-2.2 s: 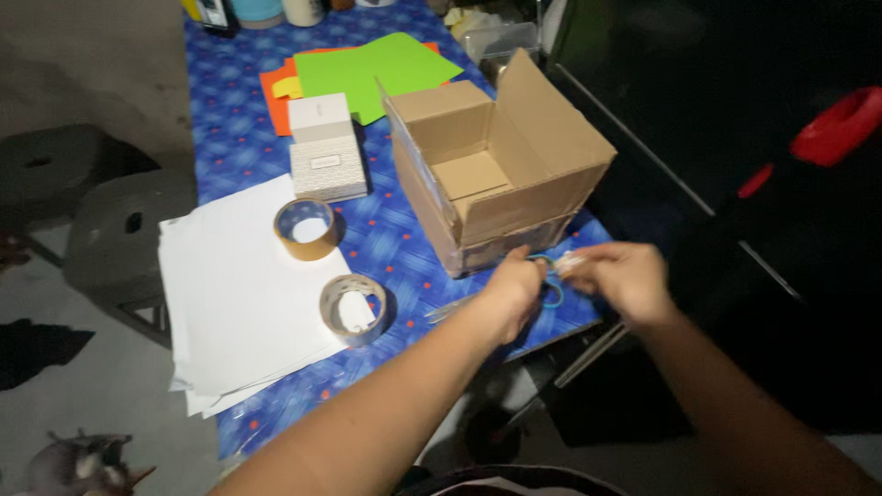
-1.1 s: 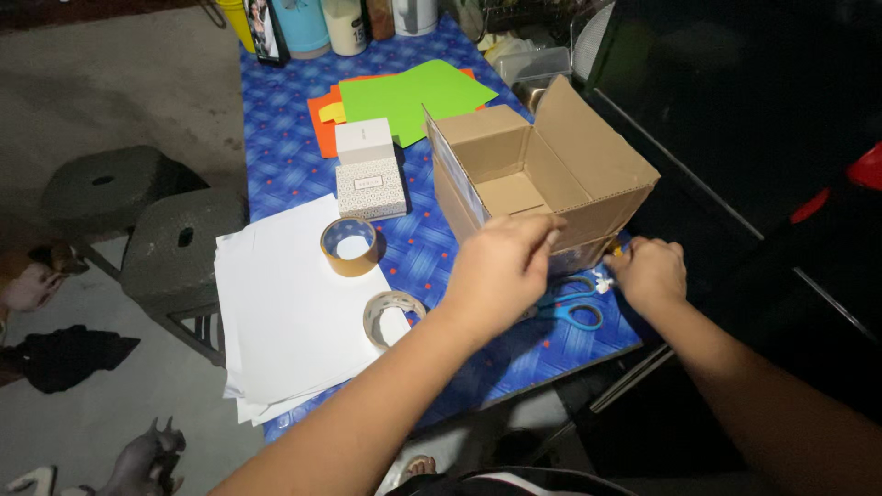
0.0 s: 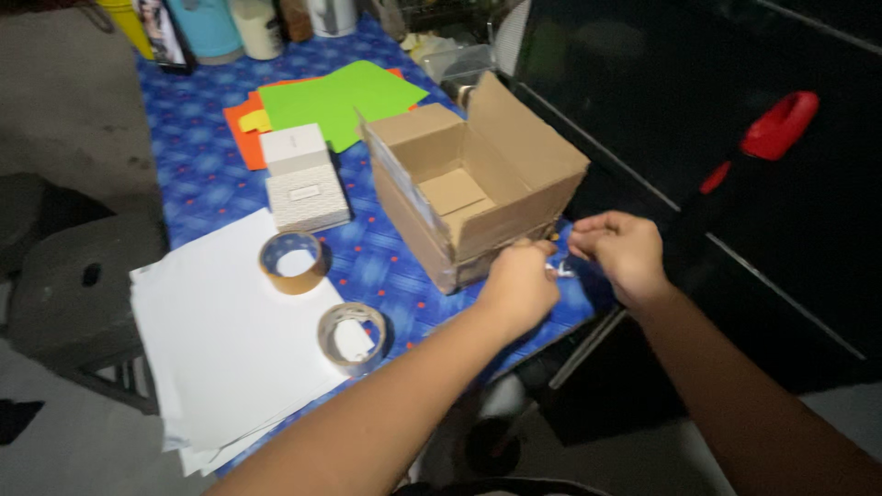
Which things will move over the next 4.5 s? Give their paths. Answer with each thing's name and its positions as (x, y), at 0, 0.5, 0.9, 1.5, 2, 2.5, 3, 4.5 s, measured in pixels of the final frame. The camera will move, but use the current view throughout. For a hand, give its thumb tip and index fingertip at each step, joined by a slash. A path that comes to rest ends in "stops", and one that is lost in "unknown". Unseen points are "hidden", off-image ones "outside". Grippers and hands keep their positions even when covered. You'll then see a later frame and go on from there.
brown cardboard box: (466, 186) (466, 186) (460, 181) (451, 172) stops
left hand: (552, 270)/(555, 251) (461, 229)/(459, 209) (437, 240)/(419, 206) (458, 232)/(451, 229) (471, 234)/(443, 215) (474, 230)/(455, 218) (459, 222)/(461, 219) (454, 204)/(450, 202)
right hand: (576, 232)/(575, 227) (562, 223)/(574, 214) (440, 212)/(446, 210) (481, 209)/(467, 202) (481, 224)/(474, 211) (486, 201)/(482, 222) (472, 245)/(474, 220) (478, 223)/(491, 222)

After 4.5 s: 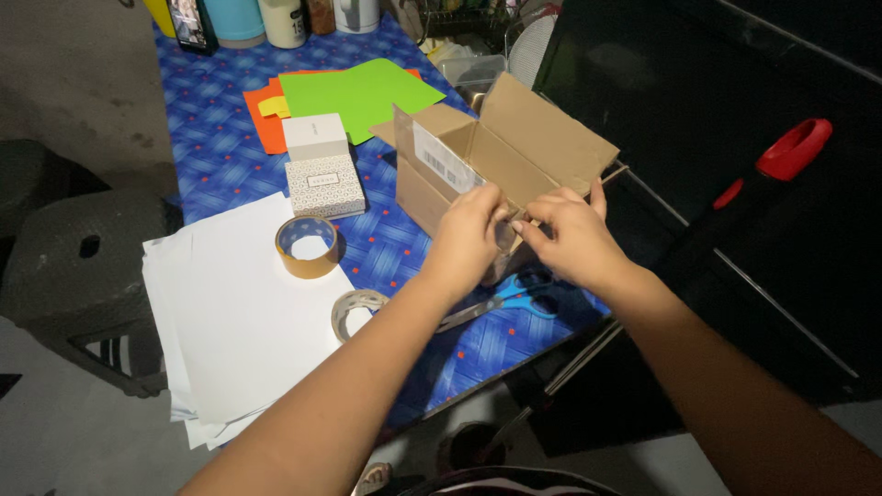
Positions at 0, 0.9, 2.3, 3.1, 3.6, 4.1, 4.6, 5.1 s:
brown cardboard box: (496, 176) (492, 178) (479, 194) (469, 188) (464, 192) (478, 188) (492, 188) (495, 187)
strip of brown packing tape: (507, 225) (499, 212) (469, 202) (366, 184) (313, 199) (317, 218) (302, 248) (405, 264)
left hand: (501, 210)/(496, 207) (482, 208)/(481, 214) (453, 188)/(438, 197) (315, 164)/(308, 168) (237, 183)/(231, 196) (411, 203)/(360, 172) (276, 236)/(281, 220) (395, 242)/(395, 238)
right hand: (518, 230)/(529, 230) (525, 227)/(535, 224) (530, 216)/(548, 207) (535, 212)/(543, 197) (534, 216)/(543, 198) (488, 221)/(492, 189) (481, 208)/(498, 190) (480, 207)/(481, 180)

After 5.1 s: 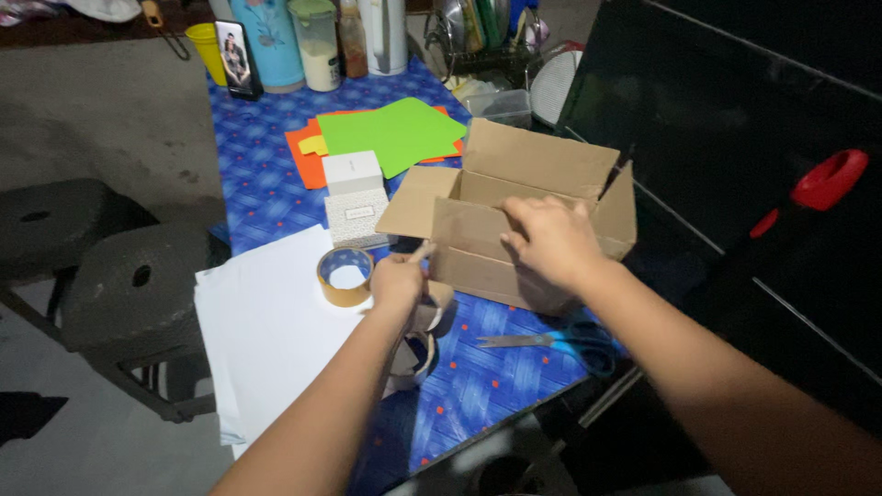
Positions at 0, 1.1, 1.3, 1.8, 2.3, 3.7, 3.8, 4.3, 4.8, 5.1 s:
brown cardboard box: (521, 220) (516, 207) (540, 200) (535, 196) (514, 181) (550, 175) (539, 180) (569, 197) (556, 169) (593, 185)
strip of brown packing tape: (430, 292) (451, 257) (464, 250) (473, 239) (484, 245) (402, 191) (382, 182) (334, 243) (288, 263) (326, 285)
left hand: (420, 271)/(421, 267) (430, 230)/(438, 216) (448, 210)/(456, 191) (456, 201)/(462, 187) (427, 210)/(431, 199) (372, 207)/(376, 196) (349, 202)/(351, 194) (253, 196)/(259, 197) (422, 200)/(404, 213) (260, 181)/(284, 187)
right hand: (505, 239)/(506, 213) (536, 183)/(537, 133) (467, 223)/(477, 159) (482, 182)/(488, 163) (494, 164)/(503, 141) (630, 157)/(627, 142) (621, 164)/(619, 151) (669, 200)/(649, 217) (667, 166)/(630, 174) (690, 185)/(662, 186)

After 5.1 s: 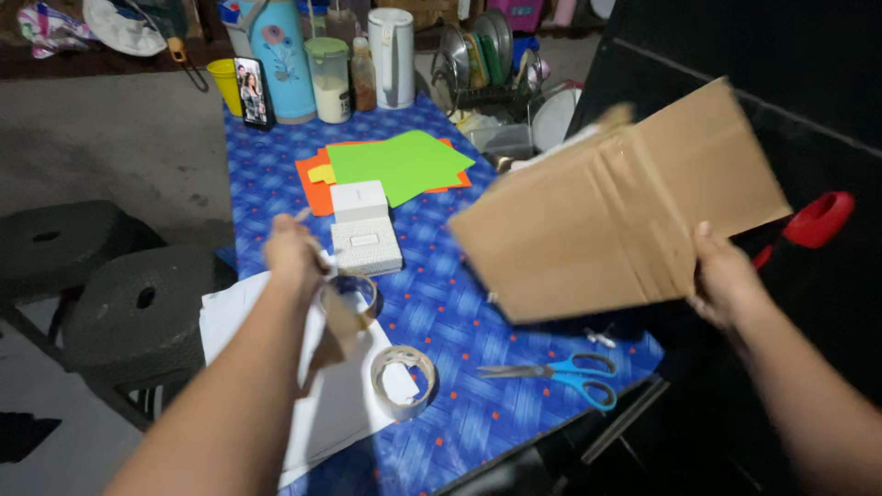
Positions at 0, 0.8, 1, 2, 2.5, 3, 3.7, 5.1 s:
brown cardboard box: (599, 220) (488, 230) (481, 233) (481, 233) (481, 233) (491, 246) (509, 260) (511, 255)
strip of brown packing tape: (335, 314) (462, 363) (494, 383) (614, 341) (614, 326) (590, 300) (587, 310) (587, 310)
left hand: (277, 212)/(299, 218) (351, 313)/(383, 305) (406, 325)/(431, 321) (578, 288)/(586, 277) (590, 263)/(579, 223) (433, 226)/(405, 206) (485, 293)/(485, 272) (493, 282)/(487, 286)
right hand: (695, 223)/(667, 223) (531, 306)/(530, 285) (535, 352)/(503, 385) (628, 294)/(613, 275) (626, 256)/(608, 298) (595, 293)/(610, 261) (596, 240)/(596, 247) (501, 285)/(490, 282)

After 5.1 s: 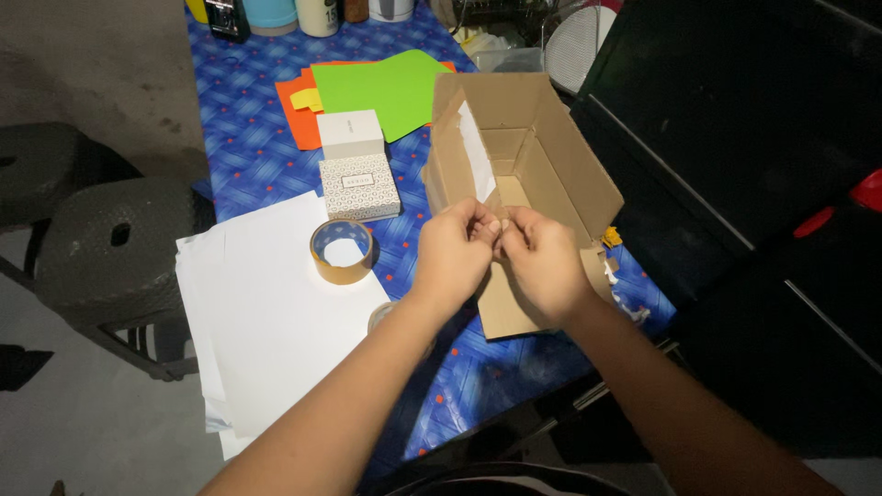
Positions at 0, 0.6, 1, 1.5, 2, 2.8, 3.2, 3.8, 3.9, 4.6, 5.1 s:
brown cardboard box: (517, 193) (518, 190) (514, 210) (508, 212) (508, 214) (514, 217) (517, 224) stops
left hand: (495, 224)/(488, 228) (497, 226)/(497, 219) (488, 236)/(492, 236) (464, 180)/(429, 154) (458, 167)/(443, 148) (448, 140)/(440, 150) (445, 143)/(446, 144) (444, 145)/(443, 151) (446, 146)/(445, 152) (437, 140)/(419, 147) (442, 137)/(442, 146)
right hand: (504, 227)/(492, 224) (514, 213)/(494, 223) (508, 215)/(498, 212) (473, 161)/(459, 152) (485, 169)/(468, 158) (475, 160)/(462, 151) (470, 166)/(453, 153) (470, 162)/(461, 149) stops

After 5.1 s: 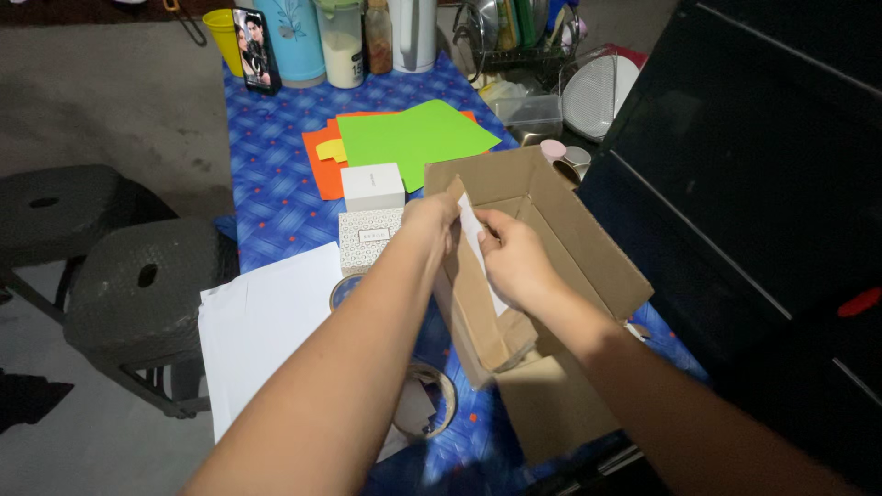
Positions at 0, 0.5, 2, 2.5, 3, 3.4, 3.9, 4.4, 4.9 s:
brown cardboard box: (531, 287) (539, 276) (503, 298) (506, 313) (508, 311) (503, 319) (506, 317) (515, 325) (518, 313)
left hand: (457, 198)/(457, 206) (440, 211)/(432, 192) (439, 269)/(427, 273) (421, 280)/(404, 269) (430, 287)/(413, 282) (411, 284)/(405, 280) (416, 290)/(410, 289) (418, 286)/(411, 281) (424, 282)/(414, 274)
right hand: (480, 231)/(473, 213) (504, 211)/(491, 197) (469, 268)/(468, 245) (449, 290)/(448, 268) (456, 289)/(455, 277) (442, 278)/(442, 262) (442, 293)/(447, 285) (447, 305)/(442, 287) (454, 294)/(449, 277)

